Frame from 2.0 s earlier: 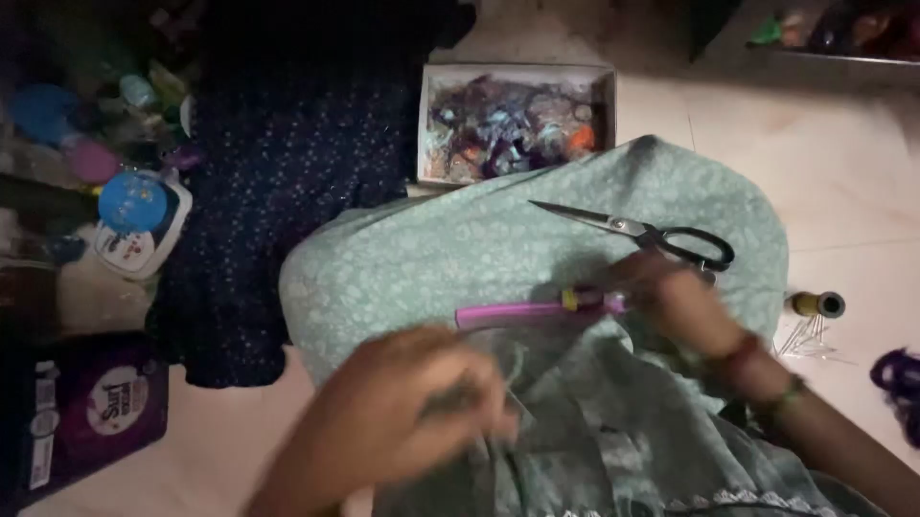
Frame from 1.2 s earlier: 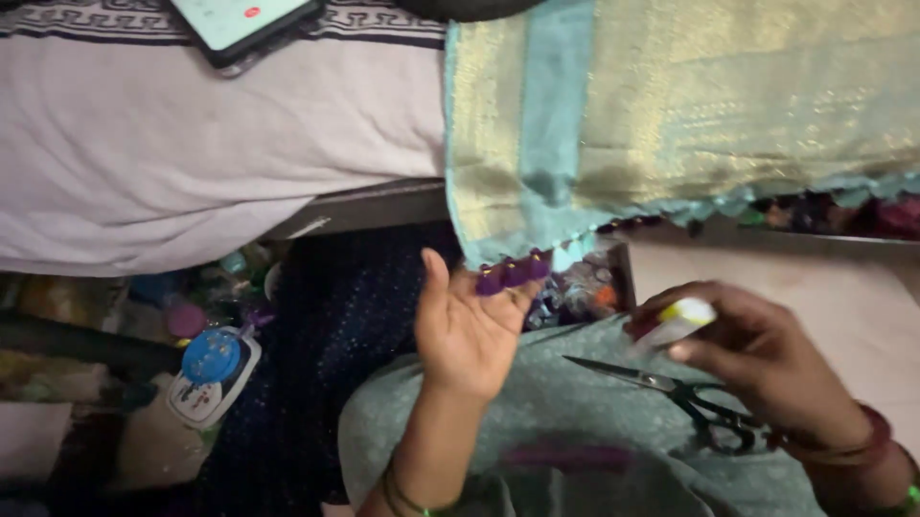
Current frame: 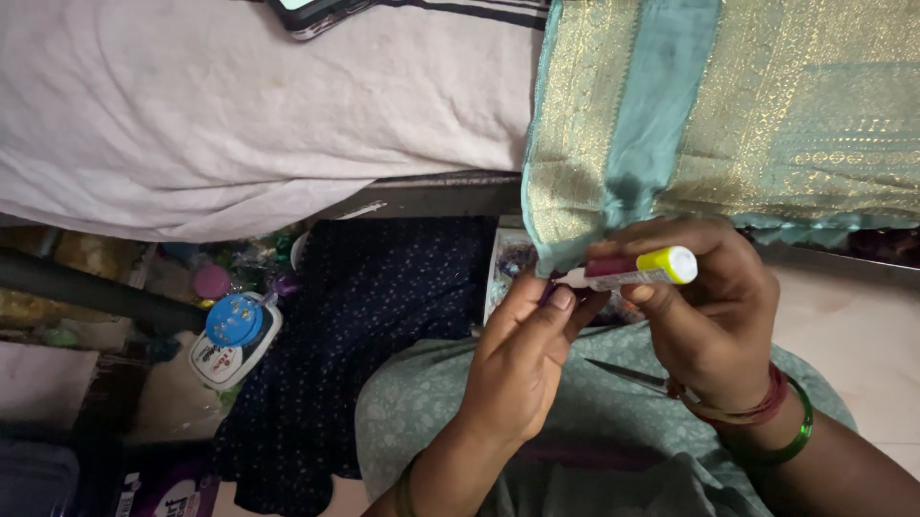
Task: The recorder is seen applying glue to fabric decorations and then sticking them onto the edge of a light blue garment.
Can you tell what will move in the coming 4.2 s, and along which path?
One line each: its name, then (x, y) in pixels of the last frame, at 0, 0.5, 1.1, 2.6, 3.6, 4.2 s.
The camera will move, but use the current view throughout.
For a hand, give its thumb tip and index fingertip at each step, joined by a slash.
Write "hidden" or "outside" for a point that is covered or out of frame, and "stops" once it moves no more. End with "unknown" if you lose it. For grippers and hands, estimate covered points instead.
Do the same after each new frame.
white and magenta glue bottle with yellow end: (630, 270) (624, 278) (649, 273) (600, 403) (557, 391) (591, 399)
light blue and gold saree with tassels: (726, 115) (731, 119) (730, 121) (652, 128) stops
left hand: (560, 290)/(585, 249) (557, 298)/(584, 254) (559, 300)/(580, 265) (608, 372)/(633, 379) (566, 364)/(582, 368) (606, 367)/(613, 369)
right hand: (637, 284)/(640, 258) (635, 288)/(640, 260) (656, 287)/(664, 264) (880, 437)/(895, 446) outside (797, 380)/(791, 365)

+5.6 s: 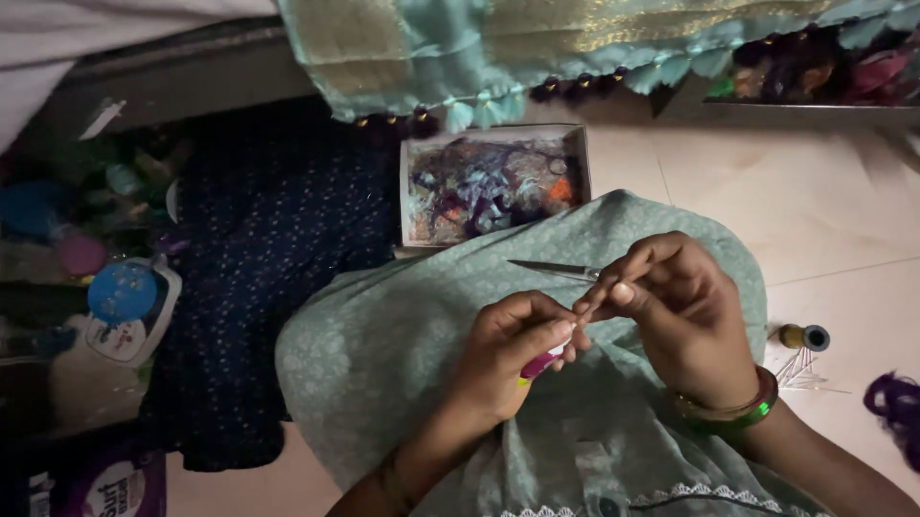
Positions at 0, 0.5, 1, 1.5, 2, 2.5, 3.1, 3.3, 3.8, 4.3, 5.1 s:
white and magenta glue bottle with yellow end: (540, 362) (546, 360) (510, 357) (536, 353) (625, 319) (663, 280) (681, 294) (673, 299) (648, 245) (511, 210) (498, 219)
light blue and gold saree with tassels: (561, 36) (561, 36) (561, 36) (561, 36) (561, 36) (561, 36) (561, 36) (561, 36) (561, 36) (545, 8) (539, 4)
thin metal needle: (588, 312) (628, 270) hidden hidden hidden hidden hidden hidden hidden hidden hidden
left hand: (561, 326)/(569, 327) (563, 328)/(561, 334) (529, 324)/(531, 329) (540, 324)/(546, 322) (566, 304)/(562, 304) outside outside outside (306, 203)/(343, 200) (419, 240)/(449, 207) (428, 249)/(467, 223)
right hand: (623, 289)/(628, 274) (669, 254)/(678, 246) (787, 278)/(787, 274) (765, 310)/(772, 308) (647, 333)/(654, 271) (633, 301)/(643, 261) (655, 310)/(668, 280) (644, 318)/(657, 284) (631, 267)/(639, 220) (507, 240)/(518, 188) (487, 240)/(506, 205)

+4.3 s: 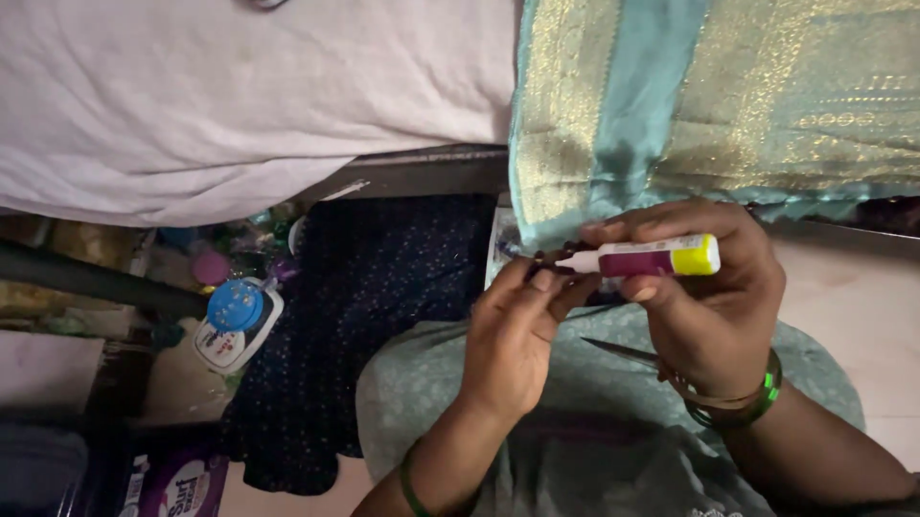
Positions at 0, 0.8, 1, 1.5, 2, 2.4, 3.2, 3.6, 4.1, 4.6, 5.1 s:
white and magenta glue bottle with yellow end: (647, 258) (628, 264) (627, 267) (684, 264) (627, 313) (660, 279) (735, 257) (672, 259) (705, 252) (681, 250) (678, 254)
left hand: (535, 273)/(564, 247) (545, 282)/(582, 264) (544, 283)/(581, 265) (540, 287)/(573, 267) (555, 290)/(575, 280) (536, 294)/(565, 269) (527, 298)/(559, 279) (514, 296)/(547, 276) (511, 296)/(542, 276) (508, 299)/(540, 283) (503, 300)/(536, 281)
right hand: (643, 284)/(654, 240) (615, 281)/(635, 253) (614, 283)/(634, 258) (690, 281)/(700, 239) (611, 333)/(612, 297) (667, 286)/(652, 264) (714, 280)/(743, 246) (667, 275)/(687, 243) (694, 267)/(715, 241) (673, 262)/(694, 235) (668, 260)/(694, 236)

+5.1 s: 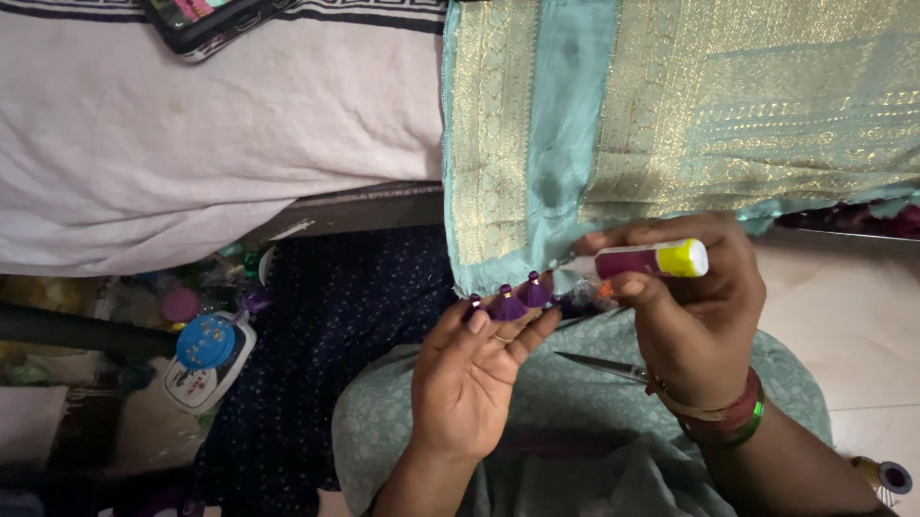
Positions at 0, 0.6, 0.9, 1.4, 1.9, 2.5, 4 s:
white and magenta glue bottle with yellow end: (637, 261) (809, 259) (677, 281) (655, 288) (688, 278) (713, 271) (789, 274)
light blue and gold saree with tassels: (671, 109) (694, 124) (683, 117) (677, 115) (686, 113) (687, 114) (694, 116)
left hand: (475, 317)/(505, 296) (557, 277)/(562, 270) (571, 288)/(588, 283) (566, 295)/(579, 287) (560, 295)/(575, 290) (559, 300)/(572, 288) (619, 294)/(635, 279)
right hand: (627, 268)/(651, 244) (807, 276)/(830, 252) (675, 301)/(696, 266) (643, 296)/(669, 271) (679, 291)/(704, 267) (702, 279)/(729, 263) (766, 284)/(801, 259)

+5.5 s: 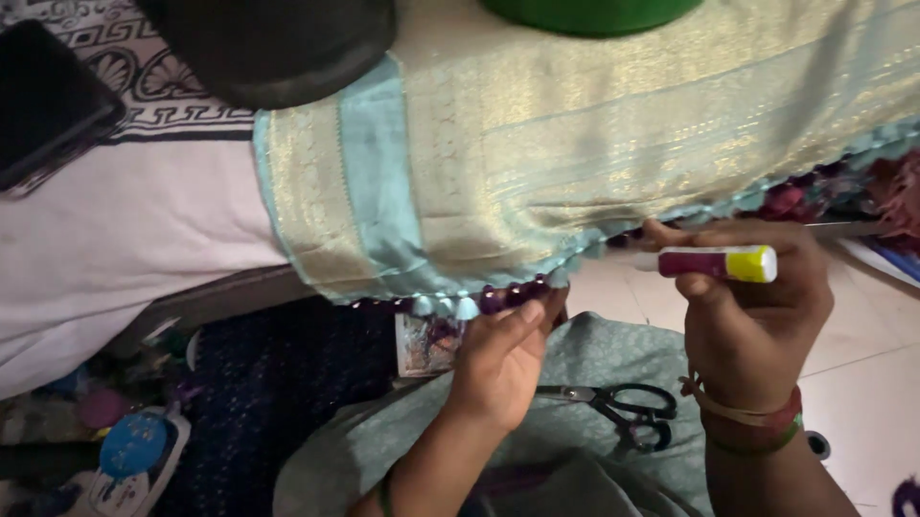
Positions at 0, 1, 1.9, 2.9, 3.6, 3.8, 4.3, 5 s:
white and magenta glue bottle with yellow end: (704, 263) (720, 275) (744, 265) (780, 278) (829, 268) (792, 276) (802, 275) (869, 267)
light blue and gold saree with tassels: (561, 144) (566, 153) (579, 152) (584, 167) (590, 167) stops
left hand: (528, 315)/(536, 315) (581, 291)/(600, 275) (581, 297)/(594, 284) (677, 282)/(676, 253) (678, 279)/(687, 260) (675, 277)/(681, 254) (675, 279)/(682, 255) (682, 281)/(689, 254)
right hand: (685, 268)/(716, 253) (700, 282)/(726, 269) (727, 275)/(753, 263) (750, 288)/(779, 269) (796, 277)/(830, 259) (764, 284)/(801, 268) (761, 284)/(795, 263) (825, 271)/(870, 249)

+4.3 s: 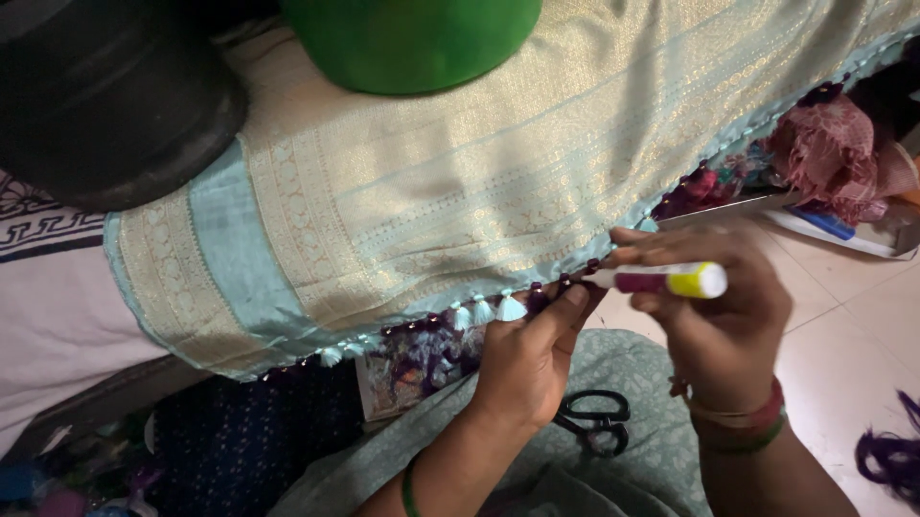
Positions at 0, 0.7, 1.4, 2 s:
white and magenta glue bottle with yellow end: (658, 280) (709, 265) (753, 250) (690, 238)
light blue and gold saree with tassels: (477, 201) (478, 201) (460, 207) (434, 203)
left hand: (572, 293)/(576, 269) (577, 295)/(580, 268) (582, 294)/(578, 266) (609, 260)/(623, 241)
right hand: (629, 292)/(650, 271) (677, 273)/(706, 248) (726, 250)/(760, 233) (671, 249)/(695, 228)

